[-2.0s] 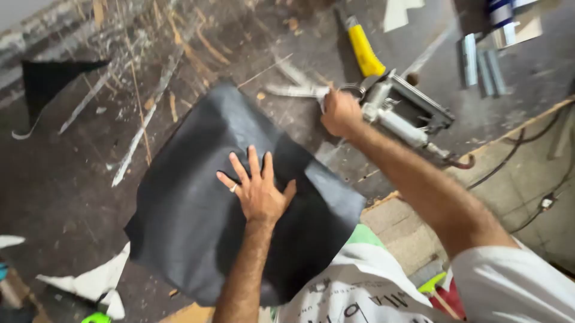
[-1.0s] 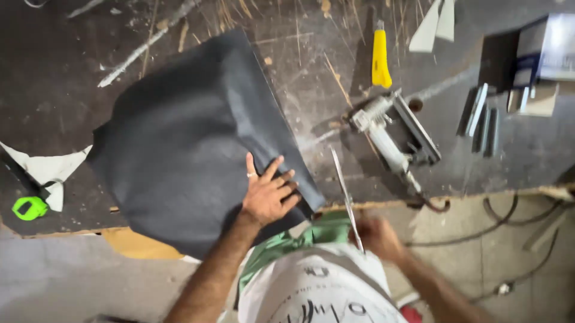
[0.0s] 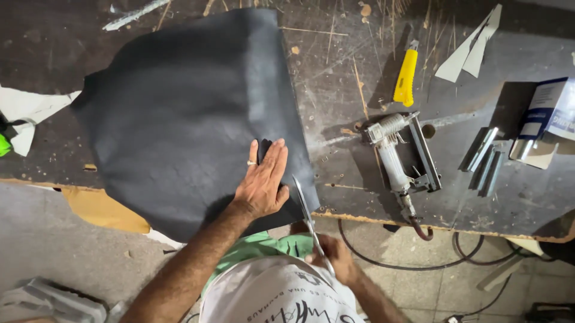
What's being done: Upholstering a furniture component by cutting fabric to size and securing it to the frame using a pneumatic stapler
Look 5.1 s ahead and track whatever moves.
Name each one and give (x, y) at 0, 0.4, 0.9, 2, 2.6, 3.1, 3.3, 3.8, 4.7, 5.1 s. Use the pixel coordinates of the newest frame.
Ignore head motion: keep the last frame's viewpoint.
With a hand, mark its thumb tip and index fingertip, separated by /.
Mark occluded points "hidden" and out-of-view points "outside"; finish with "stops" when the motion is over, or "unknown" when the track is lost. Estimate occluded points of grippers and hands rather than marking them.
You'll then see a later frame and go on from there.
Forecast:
black vinyl-covered panel: (198, 126) (189, 129) (186, 134) (182, 132) (184, 126) (187, 124) (192, 121) (191, 120) (195, 120) (198, 119)
metal scissors: (311, 226) (309, 211) (304, 198) (281, 180) (268, 166) (260, 147) (256, 144) (245, 124) (248, 98) (254, 73)
left hand: (284, 186)/(286, 149) (261, 185)/(259, 139) (258, 157)/(241, 119) (258, 157)/(241, 117) (237, 114)/(245, 92) (237, 114)/(242, 78) (237, 112)/(243, 76) (237, 78)/(249, 48) (239, 63)/(247, 28) (239, 65)/(247, 29)
right hand: (305, 257)/(316, 255) (311, 245)/(323, 245) (303, 231)/(323, 227) (275, 214)/(291, 215) (256, 197)/(273, 203) (242, 175)/(256, 184) (240, 178)/(253, 182) (224, 155)/(236, 161) (221, 120)/(232, 128) (231, 98)/(244, 106)

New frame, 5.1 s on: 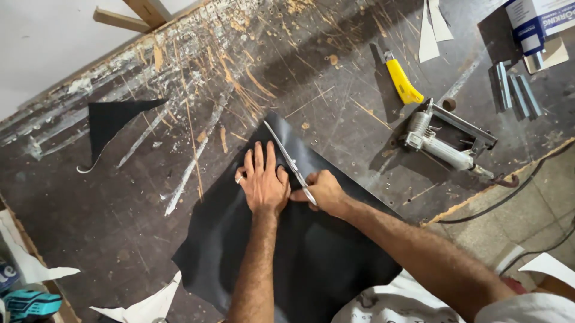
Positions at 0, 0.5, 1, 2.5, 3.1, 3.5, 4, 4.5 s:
black vinyl-covered panel: (283, 233) (286, 236) (289, 245) (339, 271) (364, 306) (374, 320) (377, 313) (377, 309)
metal scissors: (294, 166) (291, 152) (326, 117) (343, 83) stops
black vinyl strip with white backing: hidden (327, 187) (341, 173) (427, 133) stops
left hand: (281, 170)/(270, 142) (282, 171)/(271, 143) (282, 168)/(269, 143) (250, 272)/(228, 269) outside outside/(359, 322) (372, 317)/(365, 311) outside/(364, 315)
right hand: (292, 198)/(305, 196) (294, 174)/(300, 171) (349, 147)/(349, 135) (421, 245)/(424, 226) (458, 235)/(537, 227) (388, 309)/(376, 299) (392, 316)/(387, 310) (389, 322)/(388, 308)

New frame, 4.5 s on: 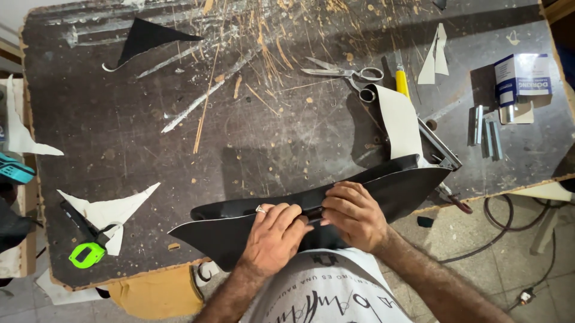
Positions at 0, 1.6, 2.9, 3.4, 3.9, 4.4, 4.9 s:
black vinyl-covered panel: (314, 214) (320, 217) (309, 219) (283, 228) (280, 226) (283, 226) (294, 228)
pneumatic stapler: (436, 151) (434, 151) (551, 258) (382, 212) (373, 215) (369, 212) (395, 210)
left hand: (313, 226)/(303, 220) (312, 216)/(310, 203) (307, 216)/(305, 201) (291, 214)/(288, 208) (280, 211)/(278, 208) (282, 211)/(288, 205) (298, 215)/(286, 208)
right hand: (321, 221)/(324, 213) (428, 163)/(422, 144) (560, 285)/(516, 304) (400, 247)/(405, 245) (390, 243)/(394, 245) (384, 241)/(390, 240) (421, 246)/(426, 193)

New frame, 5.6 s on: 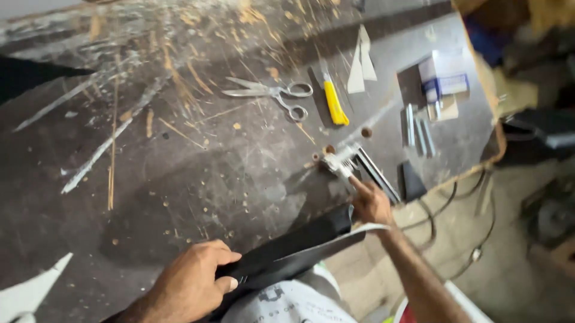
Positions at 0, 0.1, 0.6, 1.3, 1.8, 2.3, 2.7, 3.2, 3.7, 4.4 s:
black vinyl-covered panel: (261, 269) (259, 272) (301, 267) (314, 250) (330, 246) (324, 264) (284, 274) (305, 253) (291, 274) (281, 271)
left hand: (235, 281)/(240, 256) (234, 284)/(241, 256) (334, 233)/(346, 214) (330, 211)/(334, 208) (336, 251)/(327, 229) (341, 247)/(333, 250) (312, 244)/(293, 246) (295, 277)/(290, 276) (304, 251)/(288, 249) (350, 239)/(356, 217)
right hand: (354, 199)/(351, 177) (360, 195)/(360, 174) (395, 248)/(374, 245) (380, 202)/(366, 211) (376, 196)/(369, 216) (349, 260)/(342, 218) (357, 242)/(348, 240) (347, 256)/(343, 243) (348, 228)/(348, 229) (348, 225)/(357, 226)

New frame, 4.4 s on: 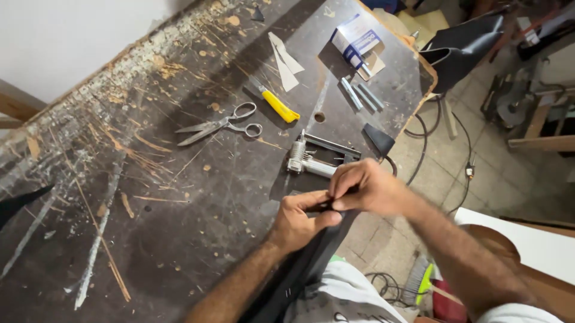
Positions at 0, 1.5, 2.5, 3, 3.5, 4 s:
black vinyl-covered panel: (296, 274) (308, 290) (304, 295) (302, 294) (300, 279) (308, 261)
pneumatic stapler: (322, 158) (412, 249) (397, 272) (393, 284) (458, 159) (325, 168)
left hand: (340, 216)/(335, 196) (355, 219)/(355, 200) (348, 221)/(351, 202) (351, 219)/(349, 200) (345, 213)/(334, 216) outside
right hand: (330, 207)/(337, 204) (415, 273)/(436, 281) (414, 295)/(417, 298) (403, 314)/(381, 292) (448, 183)/(451, 184) (343, 159)/(336, 149)

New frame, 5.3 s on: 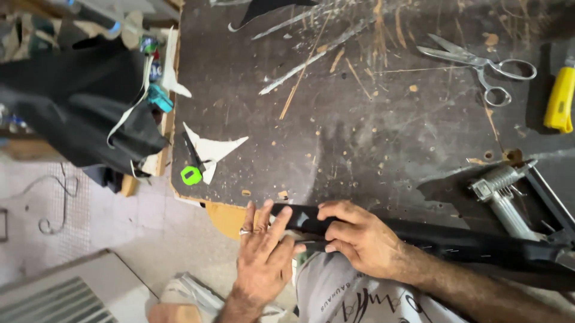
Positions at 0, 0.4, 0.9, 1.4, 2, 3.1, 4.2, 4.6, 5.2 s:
black vinyl-covered panel: (427, 244) (431, 235) (437, 225) (414, 222) (364, 204) (327, 205) (314, 209) (312, 210) (311, 218)
pneumatic stapler: (517, 202) (517, 202) (517, 202) (525, 194) (510, 317) (392, 242) (361, 218) (341, 206) (341, 190)
left hand: (309, 248)/(295, 237) (294, 222)/(290, 220) (298, 198)/(290, 212) (299, 198)/(286, 211) (302, 166)/(290, 177) (296, 171)/(288, 180) (288, 169)/(281, 186) (285, 170)/(275, 185) (280, 170)/(275, 190)
right hand: (327, 240)/(332, 243) (328, 228)/(331, 225) (344, 210)/(343, 209) (489, 217)/(531, 181) outside (381, 253)/(371, 253) (350, 227)/(360, 247) (326, 220)/(340, 250) (324, 201)/(347, 219)

